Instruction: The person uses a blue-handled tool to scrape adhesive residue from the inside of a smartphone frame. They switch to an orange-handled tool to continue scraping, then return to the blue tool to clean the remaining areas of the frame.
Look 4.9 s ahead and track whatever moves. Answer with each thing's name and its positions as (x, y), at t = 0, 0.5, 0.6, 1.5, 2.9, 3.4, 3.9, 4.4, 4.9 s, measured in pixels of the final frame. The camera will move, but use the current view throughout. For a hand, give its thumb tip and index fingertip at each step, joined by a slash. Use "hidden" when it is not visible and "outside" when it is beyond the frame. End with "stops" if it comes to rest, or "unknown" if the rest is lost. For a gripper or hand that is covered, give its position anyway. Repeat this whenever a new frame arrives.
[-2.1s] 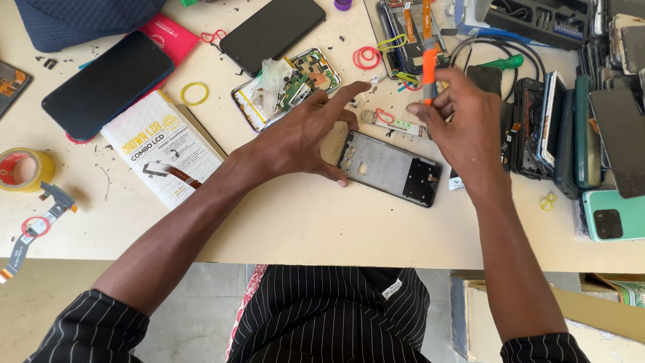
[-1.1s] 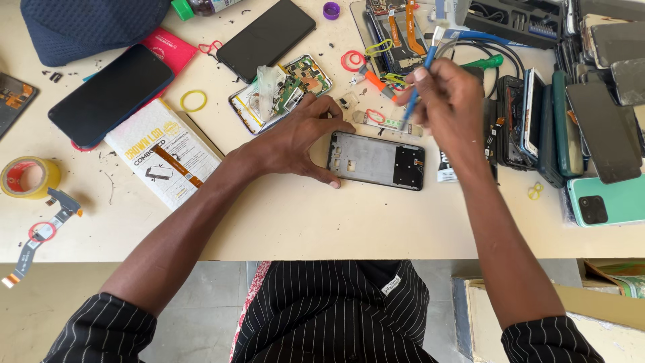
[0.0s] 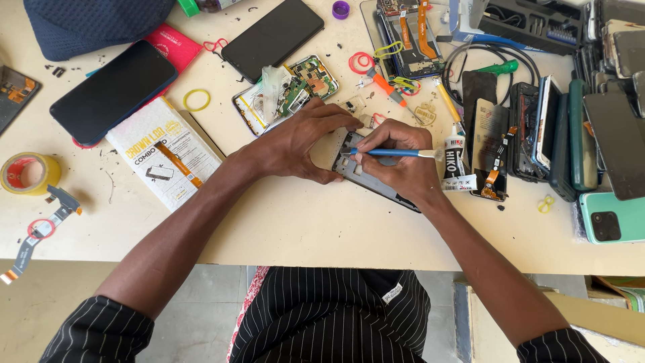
blue-handled scraper brush: (395, 152) (390, 163) (388, 170) (385, 166) (399, 150) (392, 165) (393, 164) (394, 159) (395, 157)
right hand: (359, 159)/(366, 152) (360, 158)/(364, 156) (354, 165)/(360, 162) (353, 167)/(359, 163) (367, 147)/(372, 145) (359, 168)/(367, 165) (361, 169)/(366, 164) (363, 154)/(369, 153) (361, 151)/(369, 149)

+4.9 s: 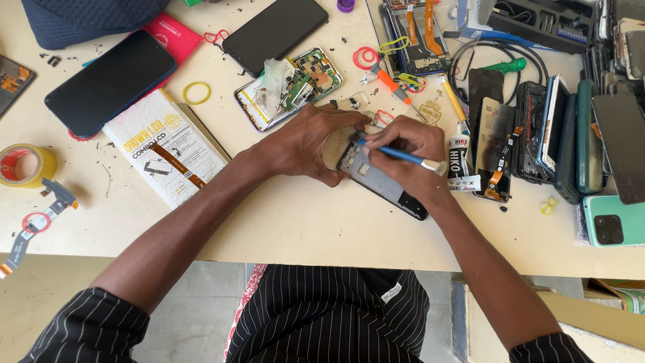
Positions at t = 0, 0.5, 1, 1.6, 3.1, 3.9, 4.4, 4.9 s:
blue-handled scraper brush: (401, 155) (399, 159) (400, 161) (392, 173) (400, 163) (400, 160) (402, 156) (398, 163)
right hand: (367, 148)/(375, 146) (367, 157)/(370, 152) (369, 153)/(371, 151) (362, 175)/(367, 168) (369, 158)/(375, 155) (368, 152)/(374, 150) (376, 148)/(377, 144) (364, 160)/(367, 157)

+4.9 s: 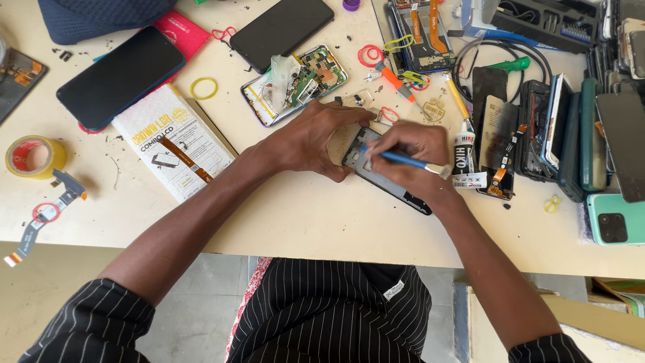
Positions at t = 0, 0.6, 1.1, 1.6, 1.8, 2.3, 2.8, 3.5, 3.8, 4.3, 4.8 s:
smartphone frame: (383, 177) (387, 161) (374, 161) (380, 162) (375, 181) (375, 181) (367, 162) (367, 165) (369, 164) (370, 162) (376, 160)
blue-handled scraper brush: (403, 159) (429, 142) (424, 144) (433, 156) (436, 154) (429, 155) (413, 154) (413, 161) (412, 160) (423, 164) (406, 162)
small white blade packet: (391, 122) (391, 122) (391, 122) (391, 122) (395, 134) (395, 106) (393, 99) stops
small red rubber band: (390, 114) (390, 114) (390, 114) (390, 114) (390, 114) (375, 96) stops
left hand: (342, 180)/(371, 118) (347, 190)/(372, 100) (342, 187)/(368, 120) (355, 153)/(348, 145) (355, 137)/(376, 129) (354, 131)/(372, 96) (360, 146)/(360, 136) (355, 143)/(365, 134) (355, 143)/(364, 135) (356, 142)/(367, 133) (352, 135)/(363, 121)
right hand: (369, 156)/(373, 153) (394, 134)/(403, 130) (391, 138)/(396, 132) (424, 120)/(406, 120) (427, 125)/(408, 123) (422, 126)/(404, 128) (402, 136)/(381, 128) (388, 128)/(382, 121) (389, 132)/(382, 124) (403, 122)/(392, 120) (384, 143)/(378, 154)

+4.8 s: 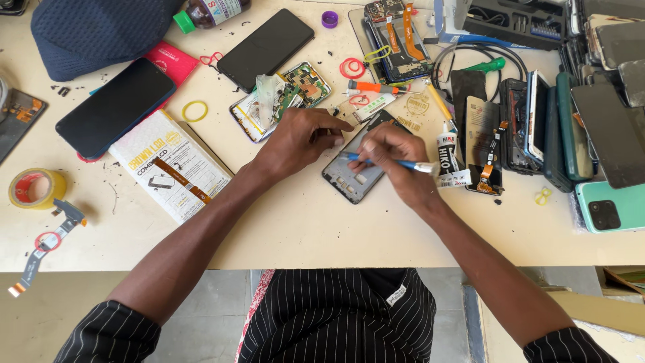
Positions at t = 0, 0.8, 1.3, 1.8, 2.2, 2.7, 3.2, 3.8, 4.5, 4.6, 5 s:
smartphone frame: (363, 161) (376, 151) (374, 145) (375, 145) (376, 142) stops
blue-handled scraper brush: (391, 161) (397, 161) (397, 164) (401, 166) (402, 162) (396, 174) (393, 172) (400, 160) (388, 173) (397, 170) (388, 173)
left hand: (338, 140)/(347, 126) (345, 196)/(363, 142) (347, 197)/(362, 144) (349, 197)/(366, 141) (350, 196)/(364, 143) stops
right hand: (368, 144)/(364, 156) (368, 163)/(373, 155) (363, 157)/(373, 155) (367, 162)/(377, 161) (368, 158)/(379, 158) (365, 168)/(374, 166) (361, 173)/(370, 171) (367, 159)/(378, 158) (357, 175)/(369, 173) (362, 166)/(372, 164) (357, 176)/(368, 172)

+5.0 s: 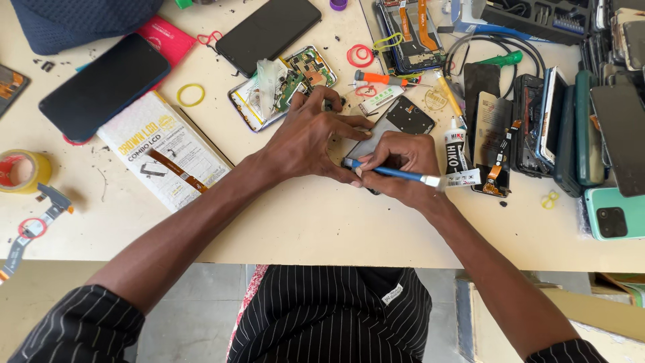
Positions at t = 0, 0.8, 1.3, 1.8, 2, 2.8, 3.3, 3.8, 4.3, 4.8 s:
smartphone frame: (381, 136) (379, 137) (381, 136) (380, 137) (378, 138) (378, 140) (374, 143) (372, 154) (375, 151) (378, 152)
blue-handled scraper brush: (393, 172) (403, 165) (395, 168) (398, 173) (396, 177) (403, 165) (400, 163) (412, 154) (416, 148) (428, 131)
left hand: (352, 193)/(367, 140) (353, 191)/(369, 139) (352, 192)/(369, 135) (352, 193)/(368, 136) (349, 194)/(367, 137) (353, 192)/(369, 131) (357, 182)/(355, 136) (363, 180)/(346, 143) (362, 179)/(340, 149) (366, 180)/(343, 149)
right hand: (360, 174)/(373, 171) (371, 158)/(382, 157) (361, 169)/(372, 168) (366, 160)/(374, 159) (360, 168)/(368, 168) (376, 154)/(381, 151) (368, 162)/(372, 156) (377, 143)/(385, 141) (386, 133)/(393, 133) (392, 126)/(400, 121)

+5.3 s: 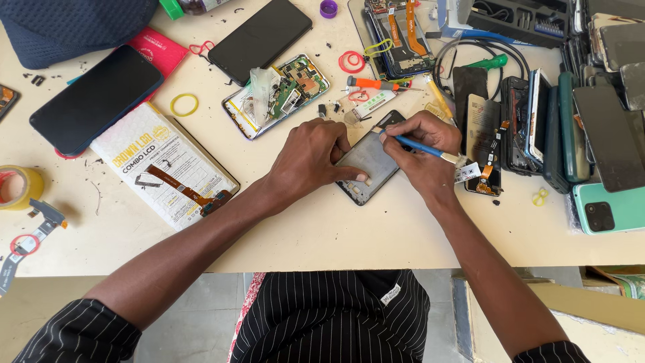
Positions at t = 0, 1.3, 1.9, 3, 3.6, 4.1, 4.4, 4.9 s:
right hand: (386, 136)/(393, 132) (384, 134)/(391, 133) (378, 139)/(385, 136) (387, 124)/(392, 125) (386, 131)/(394, 131) (380, 135)/(388, 134) (378, 140)/(387, 139) (370, 152)/(380, 152)

